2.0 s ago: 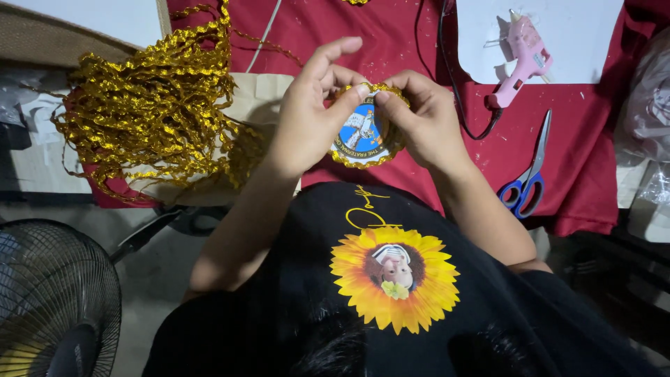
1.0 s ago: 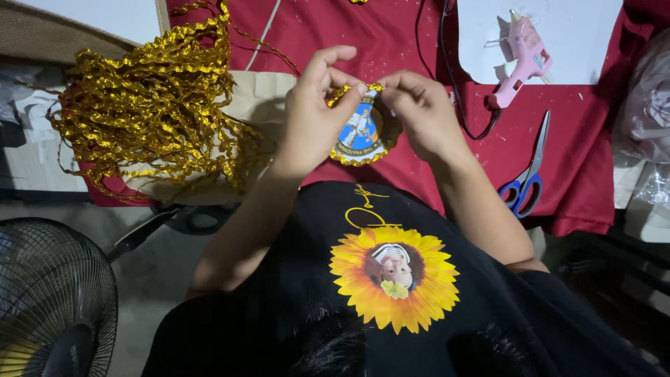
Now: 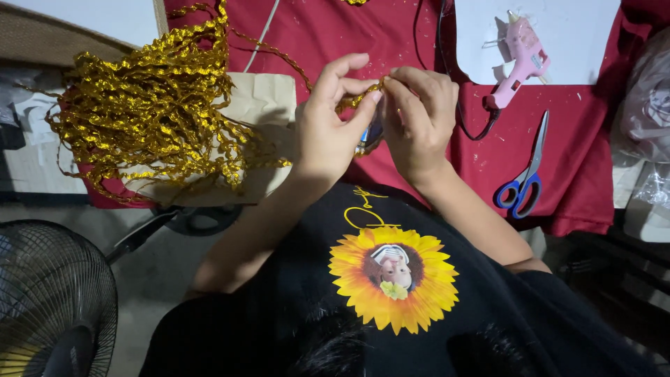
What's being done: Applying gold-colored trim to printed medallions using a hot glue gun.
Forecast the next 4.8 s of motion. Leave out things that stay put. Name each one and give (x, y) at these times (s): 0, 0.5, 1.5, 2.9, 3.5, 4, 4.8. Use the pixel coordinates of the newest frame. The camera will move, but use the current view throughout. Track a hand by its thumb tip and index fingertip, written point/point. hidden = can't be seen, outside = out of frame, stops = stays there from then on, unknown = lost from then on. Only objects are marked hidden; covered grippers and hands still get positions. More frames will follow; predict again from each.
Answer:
round blue eagle medallion with gold trim: (367, 120) (370, 118) (370, 121) (356, 98) (353, 92) (357, 107) (342, 103)
pink hot glue gun: (523, 54) (523, 54) (523, 54) (523, 54) (523, 54) (523, 54) (535, 63)
left hand: (376, 97)/(363, 57) (380, 95)/(366, 57) (375, 95)/(366, 61) (358, 79)/(355, 71) (352, 77)/(349, 69) (367, 81)/(363, 74) (344, 84)/(346, 76)
right hand: (382, 95)/(388, 80) (382, 92)/(395, 85) (385, 99)/(386, 96) (377, 89)/(380, 91) (375, 88)/(375, 84) (380, 84)/(378, 89) (533, 83)/(537, 93)

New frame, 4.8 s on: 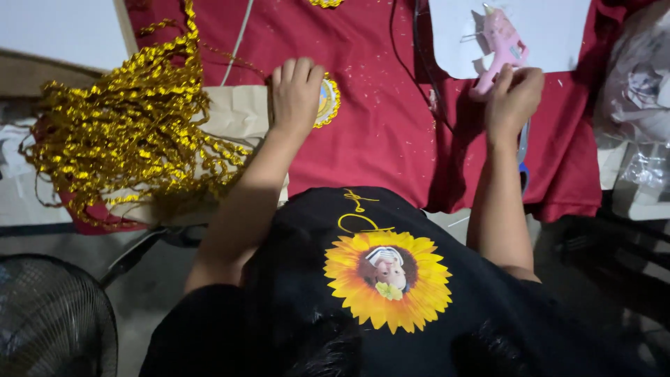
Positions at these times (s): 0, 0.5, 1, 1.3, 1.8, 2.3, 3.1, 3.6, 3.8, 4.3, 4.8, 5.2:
pink hot glue gun: (504, 47) (518, 32) (527, 13) (400, 50) (368, 56) (366, 56) (366, 53) (366, 52) (366, 53) (362, 49) stops
left hand: (318, 81)/(319, 73) (327, 94)/(326, 85) (326, 102)/(326, 91) stops
right hand: (507, 66)/(512, 76) (508, 49)/(522, 52) (504, 30)/(542, 0) (412, 70)/(417, 42) (377, 72)/(384, 58) (374, 72)/(384, 55) (373, 71)/(383, 53) (372, 68)/(382, 55) (373, 70)/(384, 55) (369, 66)/(378, 50) stops

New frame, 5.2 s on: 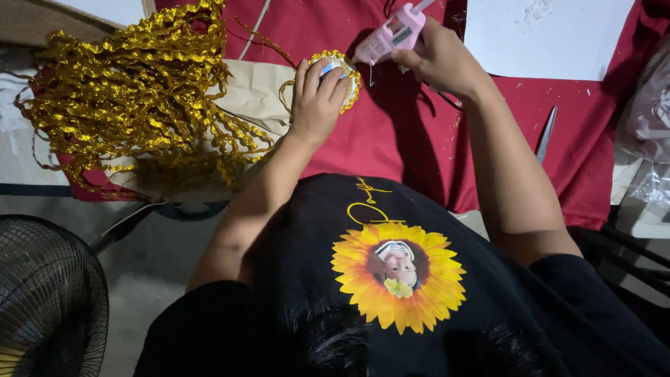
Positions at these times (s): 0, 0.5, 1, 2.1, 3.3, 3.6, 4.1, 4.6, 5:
pink hot glue gun: (395, 36) (399, 39) (398, 43) (569, 35) (549, 45) stops
left hand: (345, 89)/(345, 79) (345, 88)/(345, 79) (345, 88)/(345, 78) (349, 74)/(344, 68) (345, 53)/(334, 47) (345, 52)/(334, 47) (345, 50)/(335, 48) (345, 48)/(335, 46) (348, 57)/(337, 49)
right hand: (395, 56)/(405, 38) (399, 58)/(409, 40) (398, 61)/(408, 44) (578, 47)/(560, 40) (363, 94)/(360, 68) (362, 93)/(358, 67) (367, 89)/(362, 68) (357, 100)/(359, 86) (359, 94)/(362, 84)

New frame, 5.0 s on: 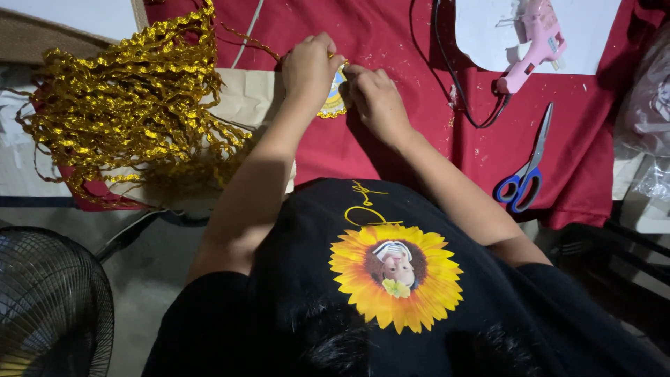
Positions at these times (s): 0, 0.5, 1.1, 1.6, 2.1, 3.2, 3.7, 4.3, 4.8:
round blue eagle medallion with gold trim: (332, 90) (332, 90) (332, 90) (332, 90) (332, 89) (333, 86) (335, 85) (348, 90) (332, 65)
left hand: (341, 57)/(329, 50) (339, 54)/(328, 51) (339, 52)/(326, 50) (339, 53)/(327, 49) (338, 52)/(327, 49) (336, 53)/(327, 45) (335, 51)/(326, 44) (334, 72)/(326, 63) (333, 35)/(323, 1)
right hand: (352, 95)/(355, 84) (358, 93)/(359, 83) (354, 98)/(350, 81) (354, 92)/(354, 79) (360, 82)/(360, 72) (370, 80)/(359, 61) (375, 56)/(376, 52) (383, 47)/(383, 50) (364, 56)/(363, 56)

